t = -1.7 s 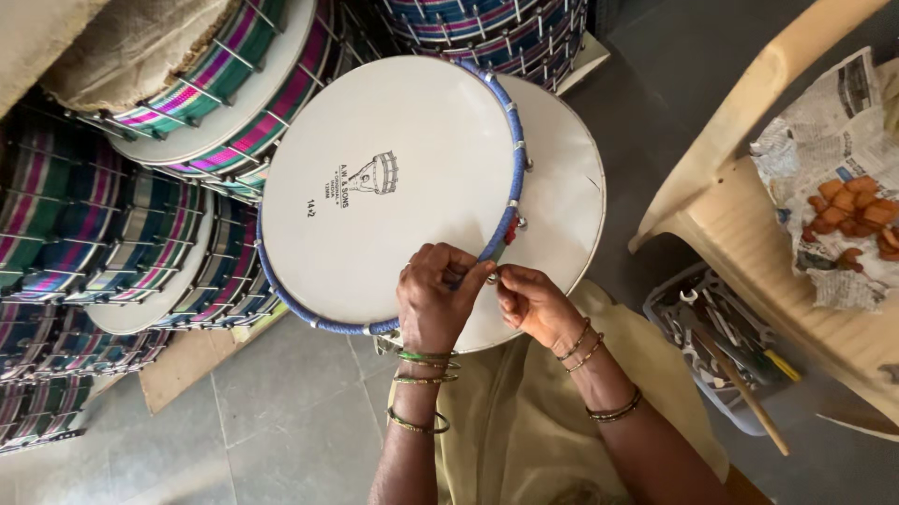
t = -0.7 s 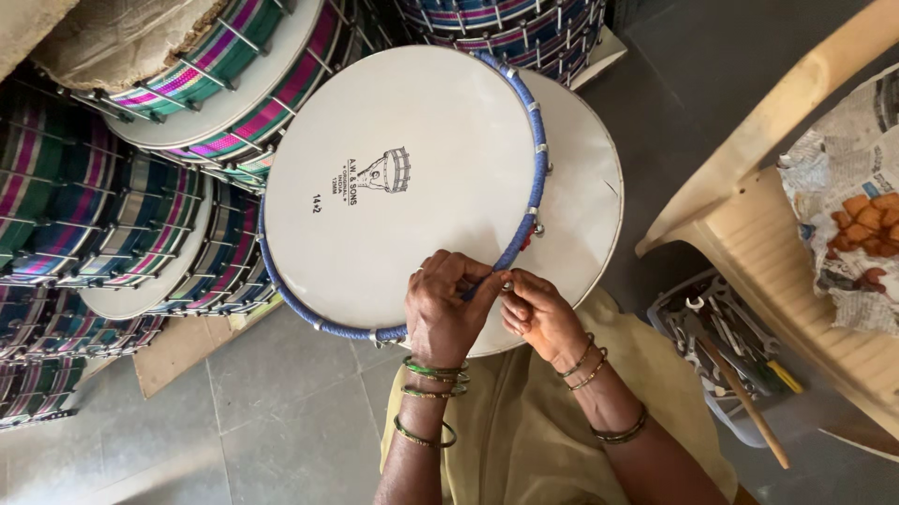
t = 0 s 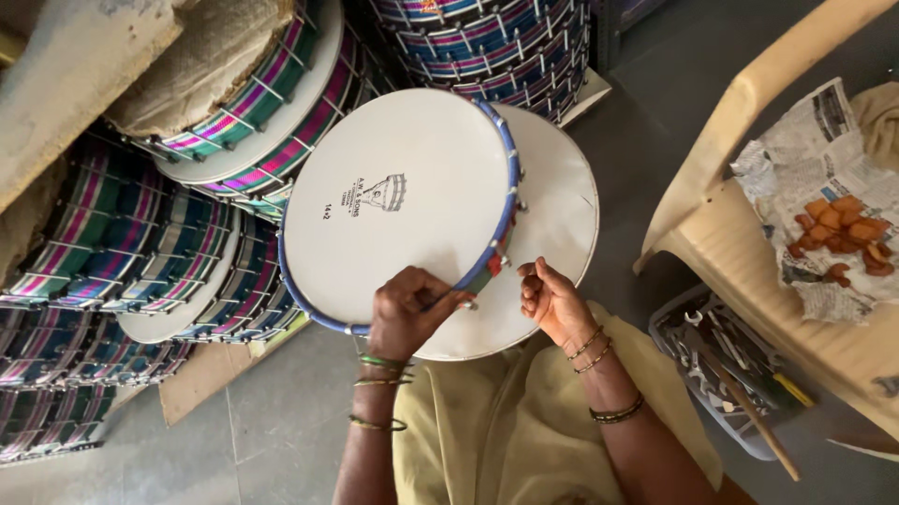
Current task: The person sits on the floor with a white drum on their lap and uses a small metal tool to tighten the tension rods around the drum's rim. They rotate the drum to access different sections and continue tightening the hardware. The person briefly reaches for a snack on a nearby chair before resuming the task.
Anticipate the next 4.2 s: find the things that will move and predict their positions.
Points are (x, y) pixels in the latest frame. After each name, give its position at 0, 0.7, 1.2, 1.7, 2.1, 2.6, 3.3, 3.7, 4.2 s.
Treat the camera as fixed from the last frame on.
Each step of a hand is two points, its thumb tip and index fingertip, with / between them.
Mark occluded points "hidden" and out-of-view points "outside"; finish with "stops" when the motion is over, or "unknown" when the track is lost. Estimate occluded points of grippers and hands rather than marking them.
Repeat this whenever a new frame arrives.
small metal tuning key: (527, 272) (503, 279) (504, 279) (504, 279) hidden hidden hidden (496, 275) (496, 281)
left hand: (464, 295)/(444, 295) (501, 253)/(484, 257) (502, 254)/(485, 260) (501, 255)/(483, 260) (500, 257)/(481, 261) (501, 258)/(481, 263) (480, 280)/(463, 279) (477, 288)/(447, 286) (493, 263)/(476, 266)
right hand: (544, 261)/(523, 277) (526, 271)/(506, 284) (513, 277)/(504, 280) (499, 287)/(503, 281) (498, 286)/(503, 279) (498, 285)/(503, 277) (522, 274)/(525, 267) (492, 288)/(501, 275) (496, 286)/(492, 279)

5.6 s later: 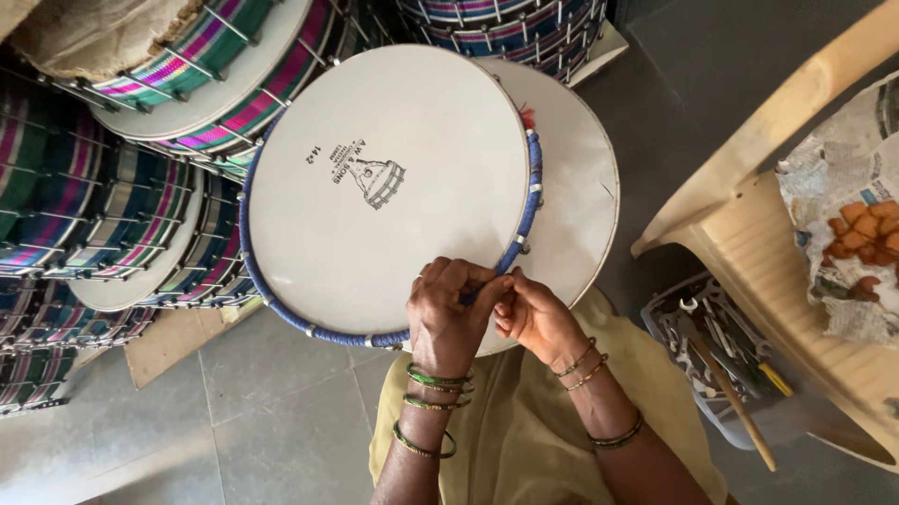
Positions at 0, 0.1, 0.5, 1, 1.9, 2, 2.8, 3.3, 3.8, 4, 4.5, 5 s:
white drum with blue rim: (389, 195) (392, 195) (389, 195) (389, 202) (372, 198) (372, 197) (375, 195) (378, 196) (374, 202) (377, 202) (381, 193) (373, 186)
small metal tuning key: hidden hidden hidden (518, 278) hidden hidden hidden hidden (492, 283) (484, 275) hidden hidden
left hand: (504, 280)/(487, 280) (505, 280)/(488, 281) (504, 280)/(487, 281) (481, 302)/(463, 303) (483, 282)/(464, 285) (484, 283)/(464, 285) (482, 286)/(466, 289) (482, 287)/(466, 286) (462, 293)/(444, 292) (461, 307)/(432, 301) (491, 270)/(474, 274) (488, 272)/(474, 273)
right hand: (519, 277)/(509, 292) (518, 280)/(509, 293) (516, 283)/(504, 293) (539, 264)/(518, 283) (500, 281)/(487, 290) (498, 282)/(488, 290) (496, 287)/(488, 301) (496, 283)/(489, 296) (509, 268)/(491, 286) stops

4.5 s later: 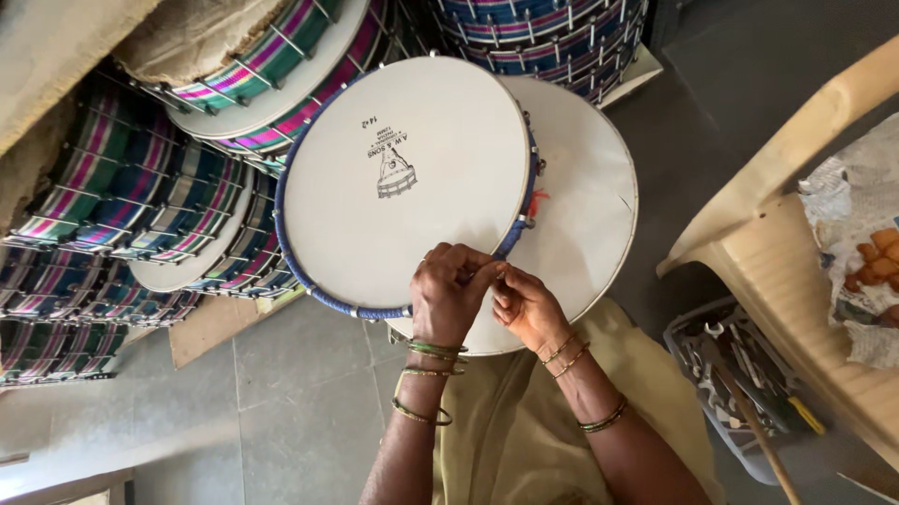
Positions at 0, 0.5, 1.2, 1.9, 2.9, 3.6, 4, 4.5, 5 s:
small metal tuning key: hidden hidden hidden (489, 277) (475, 283) (472, 284) hidden hidden hidden
left hand: (499, 263)/(483, 266) (496, 265)/(483, 265) (495, 261)/(481, 261) (439, 299)/(426, 290) (447, 273)/(451, 249) (461, 288)/(448, 262) (467, 285)/(449, 260) (466, 277)/(452, 257) (465, 288)/(456, 268)
right hand: (513, 271)/(500, 278) (511, 272)/(501, 281) (514, 264)/(502, 282) (507, 270)/(487, 282) (490, 283)/(482, 286) (487, 278)/(478, 283) (494, 277)/(485, 285) (498, 274)/(485, 281) (503, 263)/(495, 284)

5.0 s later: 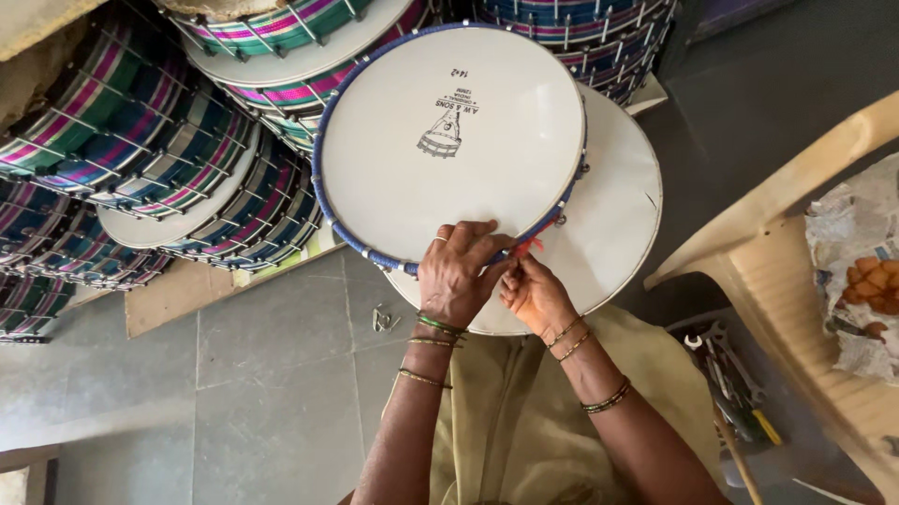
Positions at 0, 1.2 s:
white drum with blue rim: (449, 150) (446, 180)
left hand: (510, 263)/(507, 241) (465, 279)/(463, 276)
right hand: (527, 251)/(517, 271) (503, 287)/(495, 296)

